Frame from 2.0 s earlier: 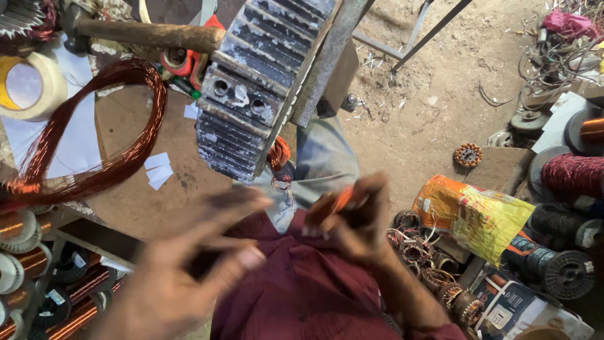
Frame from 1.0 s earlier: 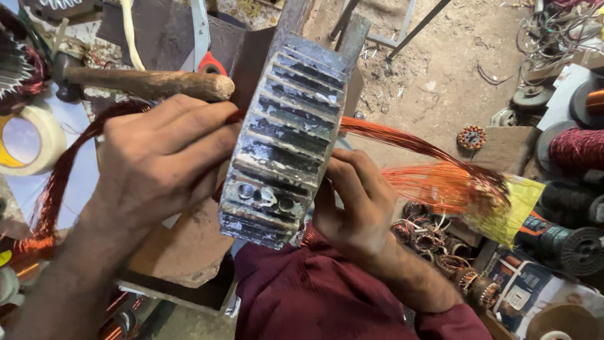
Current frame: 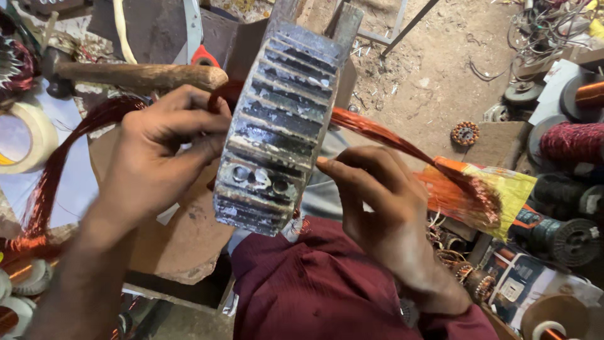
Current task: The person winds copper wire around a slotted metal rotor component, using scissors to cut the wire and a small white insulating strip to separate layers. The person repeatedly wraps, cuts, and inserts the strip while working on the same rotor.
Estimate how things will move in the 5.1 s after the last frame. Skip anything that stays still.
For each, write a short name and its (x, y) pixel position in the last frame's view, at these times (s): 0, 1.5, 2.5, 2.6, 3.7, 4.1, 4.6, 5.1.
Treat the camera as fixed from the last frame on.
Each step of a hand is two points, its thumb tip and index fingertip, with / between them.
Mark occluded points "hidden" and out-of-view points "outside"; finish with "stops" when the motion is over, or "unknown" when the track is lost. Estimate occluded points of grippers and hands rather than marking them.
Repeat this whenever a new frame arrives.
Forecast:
copper wire coil: (406, 156) (315, 151) (361, 151) (360, 147) (349, 159) (356, 159) (357, 156) (354, 162)
left hand: (230, 140)/(241, 121) (212, 98)/(230, 106) (218, 111)/(229, 92) (221, 115)/(232, 95) (217, 98)/(213, 92) (228, 127)/(224, 101) (245, 138)/(234, 105) (262, 115)/(242, 97)
right hand: (339, 178)/(325, 162) (313, 134)/(318, 121) (329, 178)/(324, 171) (314, 191)/(317, 176) (359, 211)/(364, 202) (406, 214)/(415, 204) (396, 191)/(404, 191) (372, 194)/(378, 187)

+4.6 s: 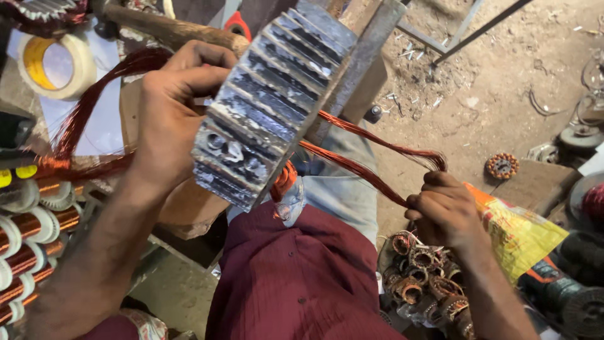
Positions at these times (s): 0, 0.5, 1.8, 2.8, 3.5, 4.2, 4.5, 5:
copper wire coil: (373, 159) (370, 162) (263, 120) (241, 135) stops
small white insulating strip: hidden hidden (224, 99) (260, 206) (273, 225) hidden hidden hidden
left hand: (258, 113)/(254, 77) (281, 94)/(265, 71) (327, 180)/(260, 154) (250, 214)/(247, 198) (262, 218)/(267, 216) (247, 229)/(210, 71) (267, 233)/(202, 67) (269, 229)/(232, 76)
right hand: (404, 204)/(413, 207) (379, 200)/(387, 196) (220, 137)/(220, 97) (272, 214)/(273, 200) (291, 224)/(283, 213) (346, 137)/(358, 123) (368, 132)/(355, 109) (399, 122)/(409, 129)

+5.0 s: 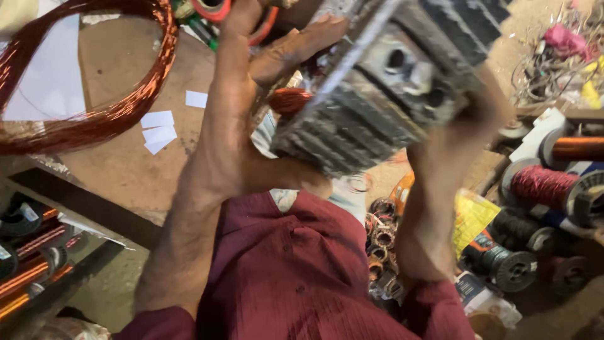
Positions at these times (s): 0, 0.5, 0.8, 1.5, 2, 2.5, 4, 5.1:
orange-handled scissors: (222, 11) (222, 11) (222, 11) (218, 11) (246, 182) (274, 211) hidden (359, 232)
small white insulating strip: (196, 99) (196, 99) (205, 94) (224, 148) (203, 143) (239, 154) (320, 192) hidden
left hand: (328, 202)/(299, 5) (180, 124)/(168, 114) (243, 141)/(211, 102) (223, 152)/(210, 141) (201, 153)/(188, 127) (237, 169)/(226, 144) (296, 191)/(308, 182) (328, 181)/(250, 87)
right hand: (435, 91)/(442, 100) (271, 107)/(253, 83) (258, 90)/(249, 69) (240, 67)/(220, 31) (273, 207)/(253, 185) (267, 254)/(278, 212) (321, 201)/(324, 188) (367, 125)/(379, 116)

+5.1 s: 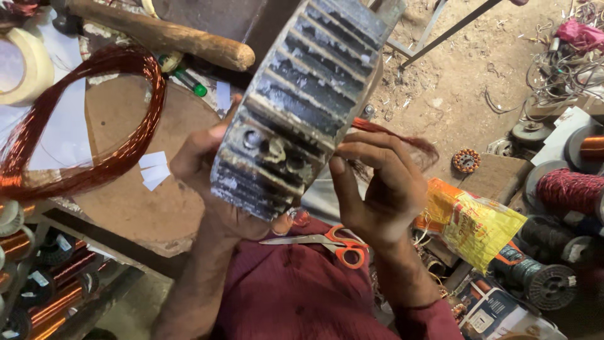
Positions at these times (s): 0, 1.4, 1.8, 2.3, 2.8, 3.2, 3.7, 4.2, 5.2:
copper wire coil: (392, 140) (384, 148) (379, 139) (389, 181) (403, 175) (390, 161) (413, 151) (358, 148) (354, 128)
left hand: (294, 214)/(216, 132) (296, 195)/(303, 175) (307, 185)/(186, 136) (322, 156)/(234, 111) (316, 120)/(240, 111) (309, 125)/(246, 118) (239, 112)/(260, 124) (210, 110)/(206, 98) (187, 107)/(188, 97)
right hand: (335, 156)/(343, 148) (373, 180)/(382, 185) (331, 173)/(342, 138) (408, 235)/(415, 240) (538, 262)/(497, 184) (334, 182)/(337, 143) (329, 191)/(305, 150) (359, 213)/(356, 172) (309, 184)/(313, 162)

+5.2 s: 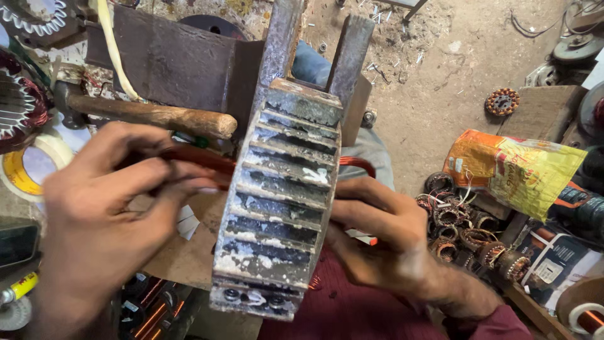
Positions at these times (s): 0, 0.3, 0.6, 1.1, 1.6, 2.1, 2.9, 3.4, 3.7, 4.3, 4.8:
copper wire coil: (349, 175) (357, 172) (356, 183) (326, 185) (322, 205) (322, 196) (327, 195) (327, 218) (338, 224) (355, 207) (340, 174)
left hand: (192, 183)/(191, 174) (227, 186)/(219, 169) (224, 199)/(233, 179) (224, 193)/(230, 174) (259, 188)/(243, 172) (258, 170)/(237, 161) (266, 172)/(248, 159) (236, 143)/(230, 131) (241, 129)/(240, 123) (240, 152)/(253, 157) (245, 166)/(241, 150)
right hand: (322, 223)/(320, 205) (331, 230)/(325, 208) (359, 220)/(338, 211) (334, 183)/(338, 159) (326, 167)/(324, 156) (327, 159)/(330, 157) (335, 159)/(331, 147) (332, 175)/(334, 159) (334, 164)/(338, 146) (315, 147)/(317, 100) (334, 206)/(342, 205)

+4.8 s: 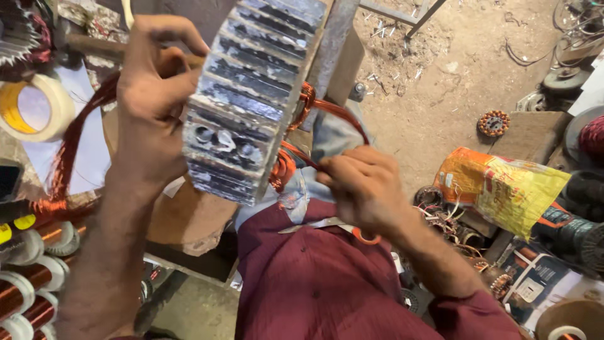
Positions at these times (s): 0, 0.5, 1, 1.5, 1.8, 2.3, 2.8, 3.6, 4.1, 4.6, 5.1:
copper wire coil: (326, 127) (340, 123) (365, 123) (365, 111) (359, 125) (360, 133) (362, 135) (334, 85) (330, 96) (315, 109) (313, 111)
left hand: (235, 101)/(233, 82) (231, 111)/(223, 95) (340, 161)/(212, 136) (302, 141)/(244, 146) (319, 133)/(234, 135) (320, 130)/(213, 127) (276, 128)/(233, 114) (221, 139)/(213, 121) (229, 114)/(236, 112) (199, 113)/(220, 94) (217, 141)/(236, 123)
right hand: (318, 168)/(326, 167) (375, 171)/(374, 150) (407, 91)/(396, 80) (389, 90)/(404, 89) (489, 71)/(496, 42) (357, 180)/(375, 174) (488, 182)/(386, 118) (299, 119)/(313, 95) (314, 150)/(310, 123) (308, 150)/(307, 131) (297, 155)/(298, 139)

